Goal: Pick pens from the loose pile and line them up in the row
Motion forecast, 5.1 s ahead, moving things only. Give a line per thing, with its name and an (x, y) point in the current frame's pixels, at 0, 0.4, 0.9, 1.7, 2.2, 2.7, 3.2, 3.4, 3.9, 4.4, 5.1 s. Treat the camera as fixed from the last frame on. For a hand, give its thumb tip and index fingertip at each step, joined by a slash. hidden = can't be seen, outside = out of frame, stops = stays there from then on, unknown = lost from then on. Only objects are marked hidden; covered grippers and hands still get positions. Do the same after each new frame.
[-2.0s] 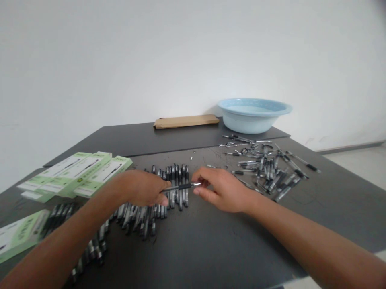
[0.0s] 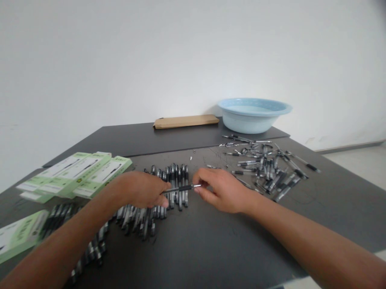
black gel pen: (180, 189) (179, 189) (179, 188) (179, 190) (179, 195) (178, 190) (182, 184) (186, 166) (173, 178) hidden hidden
left hand: (165, 203)/(166, 199) (165, 204)/(168, 196) (164, 204)/(167, 198) (164, 206)/(168, 197) (165, 210)/(169, 198) (164, 208)/(170, 189) (164, 205)/(166, 174) (163, 209)/(168, 172) (163, 217)/(169, 178) (164, 214)/(170, 180) (155, 201)/(158, 164)
right hand: (199, 191)/(198, 188) (197, 192)/(198, 191) (195, 194)/(197, 190) (195, 194)/(200, 193) (197, 194)/(209, 199) (194, 189)/(191, 187) (200, 176)/(199, 176) (203, 156)/(202, 158) (166, 160)/(175, 168) (193, 149)/(198, 157) (165, 178)/(169, 175)

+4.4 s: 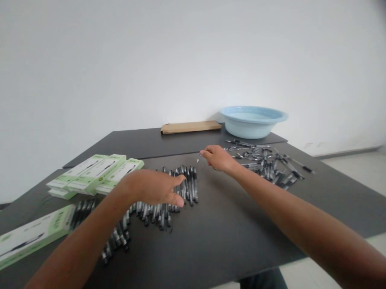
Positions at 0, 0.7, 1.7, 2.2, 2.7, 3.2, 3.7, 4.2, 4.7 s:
black gel pen: hidden hidden (176, 180) (187, 166) (179, 171) (175, 177) (177, 181) (176, 182) (177, 177)
left hand: (183, 203)/(183, 177) (175, 191)/(173, 163) (171, 198)/(175, 165) (184, 188)/(182, 164) (186, 183)/(187, 178) (180, 187)/(182, 165) (183, 191)/(185, 169) (183, 191)/(184, 171) (183, 187)/(183, 169)
right hand: (202, 151)/(205, 158) (177, 177)/(180, 175) (174, 164)/(179, 172) (191, 160)/(193, 160) (182, 176)/(179, 170) (242, 141)/(243, 144) (245, 153)/(247, 152) (248, 146)/(246, 147) (203, 162)/(205, 161)

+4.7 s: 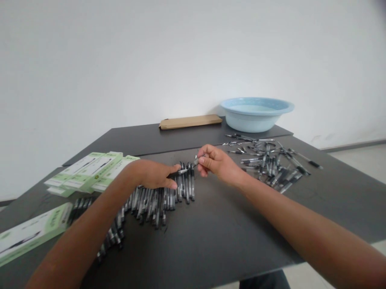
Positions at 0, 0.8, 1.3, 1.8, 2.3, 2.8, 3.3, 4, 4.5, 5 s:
black gel pen: (172, 175) (174, 176) (174, 179) (173, 180) (184, 182) (190, 180) (194, 176) (199, 183) (199, 182) (197, 179)
silver pen tip: (196, 160) (193, 169) (187, 175) (182, 179) (192, 180) hidden hidden hidden hidden hidden
left hand: (177, 185)/(179, 166) (179, 189)/(182, 169) (178, 192)/(179, 171) (169, 191)/(178, 176) unknown
right hand: (197, 160)/(200, 158) (193, 171)/(193, 168) (188, 178)/(187, 176) (186, 183)/(185, 180) (186, 188)/(180, 183) (193, 181)/(188, 177) (202, 169)/(198, 166) (201, 174)/(199, 169) (197, 186)/(196, 180) (197, 187)/(194, 181)

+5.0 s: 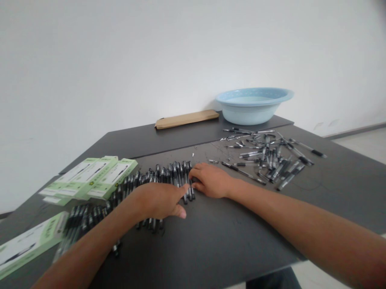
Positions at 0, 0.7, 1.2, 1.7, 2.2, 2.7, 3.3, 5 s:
clear pen barrel with black grip: hidden hidden hidden hidden hidden hidden (236, 124) (181, 176)
right hand: (194, 186)/(191, 180) (213, 153)/(214, 153) (252, 140)/(253, 143) (254, 154)/(249, 154) (247, 156)/(242, 155) (238, 145)/(236, 143) (234, 127)/(233, 123) (188, 180)/(183, 171)

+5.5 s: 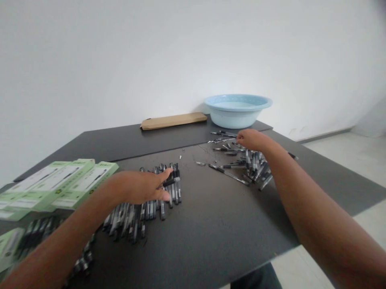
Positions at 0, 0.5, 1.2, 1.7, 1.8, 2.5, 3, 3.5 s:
clear pen barrel with black grip: (164, 184) (164, 188) (166, 191) (167, 194) stops
left hand: (168, 195)/(169, 168) (167, 201)/(170, 172) (167, 203)/(171, 177) (165, 205)/(172, 180) (165, 206)/(172, 180) (163, 207)/(171, 184) (162, 207)/(169, 186) (162, 209)/(168, 189)
right hand: (238, 141)/(238, 142) (242, 151)/(239, 151) (236, 152)/(234, 154) (230, 151)/(230, 153) (229, 152)/(229, 153) (221, 147)/(220, 149) (220, 145)/(219, 144) (220, 141)/(216, 139)

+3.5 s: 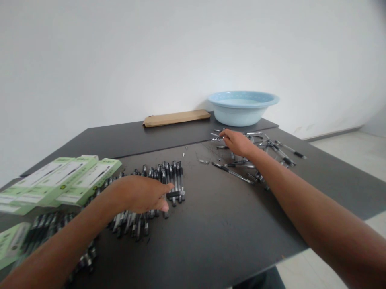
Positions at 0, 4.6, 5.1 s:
clear pen barrel with black grip: (169, 195) (164, 185) (161, 184)
left hand: (165, 207)/(171, 187) (164, 198)/(168, 180) unknown
right hand: (225, 139)/(220, 137) (196, 154)/(195, 158) (196, 156)/(194, 157)

